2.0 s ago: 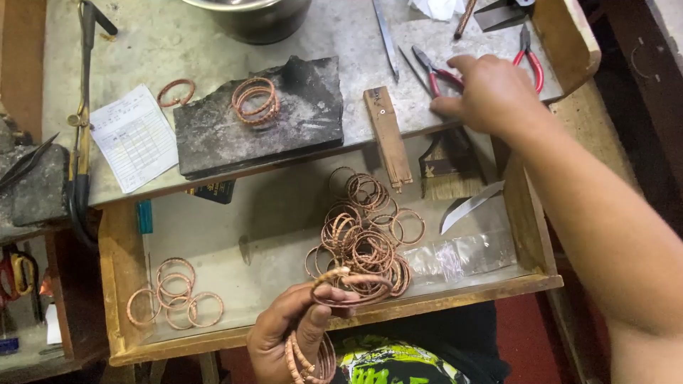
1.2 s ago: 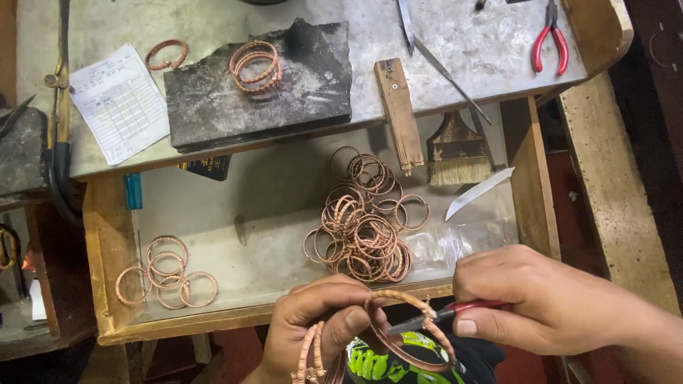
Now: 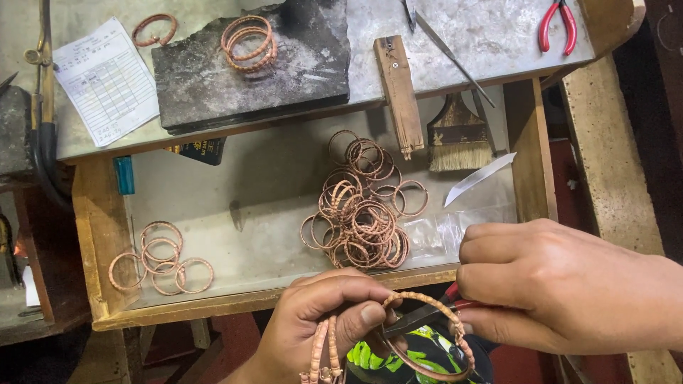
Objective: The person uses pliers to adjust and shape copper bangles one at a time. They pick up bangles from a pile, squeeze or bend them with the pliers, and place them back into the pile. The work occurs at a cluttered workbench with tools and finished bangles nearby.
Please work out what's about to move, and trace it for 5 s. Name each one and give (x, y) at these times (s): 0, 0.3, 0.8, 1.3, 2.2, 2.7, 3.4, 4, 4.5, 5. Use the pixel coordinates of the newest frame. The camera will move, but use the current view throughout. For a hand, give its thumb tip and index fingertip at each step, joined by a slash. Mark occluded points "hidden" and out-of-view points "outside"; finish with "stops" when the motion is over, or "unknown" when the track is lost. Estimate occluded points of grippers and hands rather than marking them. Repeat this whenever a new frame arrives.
red-handled flat pliers: (435, 308) (438, 312) (447, 311) (445, 311) (440, 308) (458, 294) (478, 247) (473, 246) (452, 249) (436, 269)
textured copper bangle: (427, 336) (424, 341) (422, 337) (428, 337) (425, 338) (408, 311) (396, 291) (406, 320) (377, 305) (377, 316)
left hand: (382, 311)/(393, 299) (382, 311)/(395, 299) (375, 309)/(388, 297) (376, 310)/(390, 298) (383, 314)/(391, 296) (367, 292)/(380, 277) (361, 310)/(353, 293) (375, 344)/(372, 320) (369, 350)/(359, 328) (362, 357)/(370, 353)
right hand: (456, 324)/(489, 306) (458, 326)/(494, 308) (468, 331)/(508, 312) (467, 331)/(507, 315) (453, 324)/(496, 315) (481, 312)/(511, 298) (425, 297)/(440, 265) (415, 293)/(435, 261) (412, 287)/(412, 264) (400, 298)/(393, 289)

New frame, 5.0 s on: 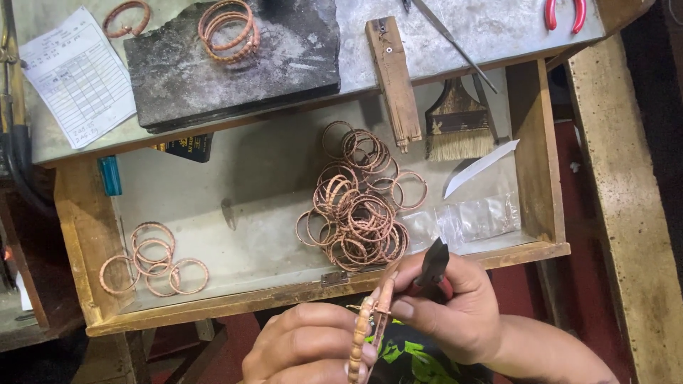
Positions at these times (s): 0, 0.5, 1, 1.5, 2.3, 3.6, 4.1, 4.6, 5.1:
red-handled flat pliers: (433, 275) (433, 272) (446, 269) (444, 273) (458, 304) (448, 321) (437, 332) (438, 334) (448, 315)
textured copper bangle: (370, 329) (360, 322) (375, 330) (358, 288) (368, 311) (414, 348) (416, 356) (414, 365) (411, 366)
small bunch of copper bangles: hidden hidden hidden (312, 360) (318, 367) (310, 376) stops
left hand: (353, 379)/(363, 370) (335, 375)/(344, 349) (367, 359)/(351, 336) (335, 329)/(338, 315) (342, 321)/(339, 311) (362, 335)/(370, 312) (367, 336)/(380, 314) (369, 335)/(383, 317) (365, 335)/(376, 313)
right hand: (396, 307)/(388, 296) (405, 309)/(401, 287) (409, 305)/(407, 287) (403, 316)/(409, 295) (405, 317)/(414, 305) (473, 332)/(430, 304) (466, 340)/(427, 304) (468, 339)/(437, 306) (472, 321)/(444, 285)

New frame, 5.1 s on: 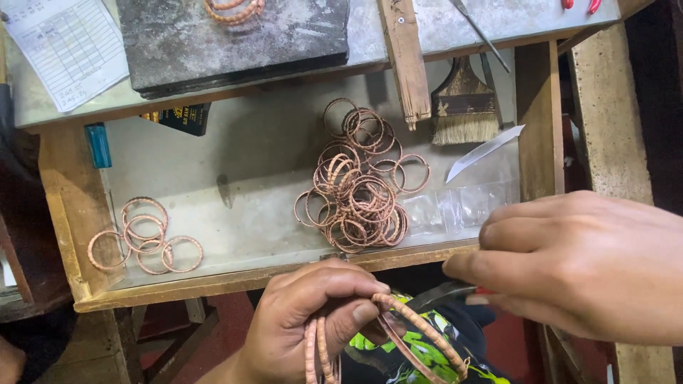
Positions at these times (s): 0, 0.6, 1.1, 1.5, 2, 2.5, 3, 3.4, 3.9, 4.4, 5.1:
red-handled flat pliers: (454, 292) (480, 267) (482, 263) (462, 259) (452, 261) (447, 259) (462, 264) (459, 268) (441, 272) (438, 276) (434, 275)
textured copper bangle: (420, 339) (403, 283) (407, 318) (395, 308) (387, 312) (380, 290) (379, 291) (377, 301) (384, 319) (381, 316) (400, 325)
small bunch of copper bangles: (320, 351) (315, 338) hidden hidden hidden (308, 350) (305, 352) (307, 361) hidden hidden hidden
left hand: (373, 308)/(384, 287) (355, 294)/(361, 278) (369, 361)/(367, 335) (378, 348)/(367, 349) (376, 354)/(380, 342) (351, 332)/(361, 320) (351, 333)/(360, 318) (358, 352)/(363, 336) (395, 375)/(397, 363) (390, 362)/(385, 356) (409, 370)/(409, 349)
right hand: (479, 298)/(451, 263) (445, 312)/(438, 280) (441, 291)/(424, 278) (422, 291)/(411, 286) (418, 293)/(412, 284) (419, 294)/(411, 290) (428, 301)/(418, 297) (424, 302)/(413, 304) (411, 303)/(398, 306) (408, 306)/(394, 304) (407, 306)/(396, 305)

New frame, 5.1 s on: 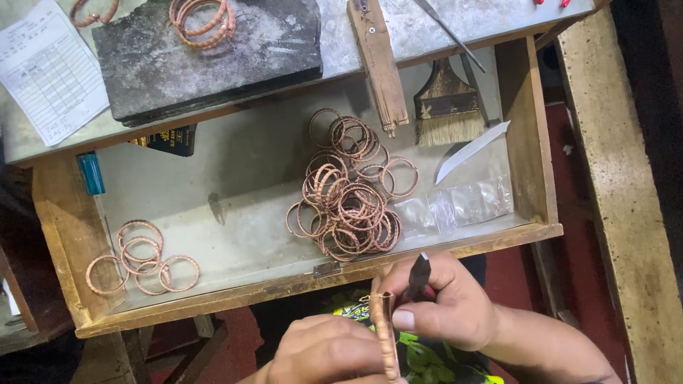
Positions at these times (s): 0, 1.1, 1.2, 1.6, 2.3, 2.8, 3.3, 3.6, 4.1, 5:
red-handled flat pliers: (418, 283) (421, 279) (424, 276) (425, 286) (421, 296) (434, 278) (448, 293) (438, 325) (433, 334) (457, 304)
textured copper bangle: (385, 336) (381, 328) (366, 319) (361, 326) (379, 336) (383, 317) (377, 328) (412, 342) (418, 363) (421, 335)
small bunch of copper bangles: hidden hidden hidden hidden hidden hidden (296, 361) (307, 368) (312, 379) (344, 370)
left hand: (393, 382)/(393, 361) outside/(385, 371) (353, 371)/(369, 367) (343, 366)/(356, 362) (351, 376)/(360, 381) (381, 353)/(359, 337) (332, 323)/(329, 303) (360, 333)/(361, 314) (365, 342)/(370, 319) (383, 324)/(377, 307)
right hand: (391, 317)/(383, 315) (388, 302)/(390, 314) (391, 303)/(375, 310) (389, 312)/(375, 315) (383, 322)/(369, 320) (395, 302)/(377, 307) (440, 309)/(421, 287) (458, 318)/(414, 305) (458, 327)/(417, 301) (484, 338)/(432, 289)

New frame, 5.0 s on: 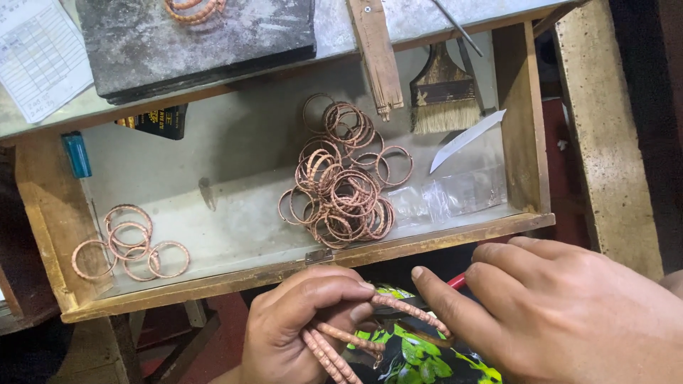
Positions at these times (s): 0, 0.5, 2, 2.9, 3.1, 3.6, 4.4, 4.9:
red-handled flat pliers: (448, 288) (470, 249) (404, 226) (382, 238) (371, 223) (381, 193) (385, 249) (393, 237)
textured copper bangle: (411, 318) (380, 298) (365, 276) (347, 279) (342, 262) (357, 235) (353, 290) (354, 279)
small bunch of copper bangles: (333, 352) (301, 346) (319, 361) (304, 364) (304, 350) (306, 329) hidden hidden
left hand: (373, 307)/(367, 290) (332, 296)/(329, 276) (347, 339)/(349, 320) (323, 353)/(333, 323) (336, 322)/(339, 309) (350, 293)/(346, 279) (349, 362)/(334, 342) (340, 333)/(333, 317)
right hand: (473, 322)/(424, 273) (465, 277)/(452, 260) (388, 261)/(370, 251) (362, 269)/(350, 273) (353, 254)/(351, 257) (365, 219)/(357, 212) (363, 285)/(349, 271) (370, 266)/(354, 260)

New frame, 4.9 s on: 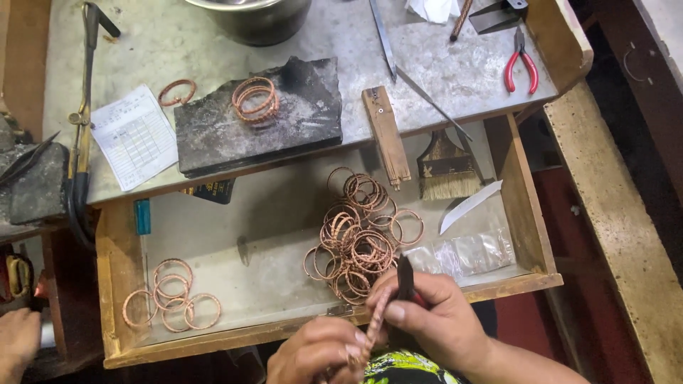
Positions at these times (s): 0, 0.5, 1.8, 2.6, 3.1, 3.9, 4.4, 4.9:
red-handled flat pliers: (407, 286) (395, 238) (442, 311) (444, 325) (436, 345) (436, 327) (431, 331) (435, 322)
textured copper bangle: (374, 323) (368, 249) hidden hidden hidden hidden hidden hidden
textured copper bangle: hidden (297, 333) (372, 313) (372, 333) (366, 332) (357, 342) (369, 324) (367, 339)
small bunch of copper bangles: hidden (300, 341) (327, 360) (324, 374) (328, 375) (313, 366) (319, 368) (317, 379)
left hand: (363, 364)/(357, 352) (297, 302)/(311, 281) (346, 321)/(349, 303) (347, 335)/(355, 316) (359, 326)/(370, 316) (345, 322)/(356, 307) (349, 328)/(356, 302) (349, 340)/(346, 320)
right hand: (388, 310)/(374, 307) (388, 252)/(384, 232) (405, 322)/(404, 297) (406, 333)/(400, 320) (401, 353)/(391, 340) (404, 342)/(391, 325) (397, 338)/(394, 320) (404, 332)/(394, 310)

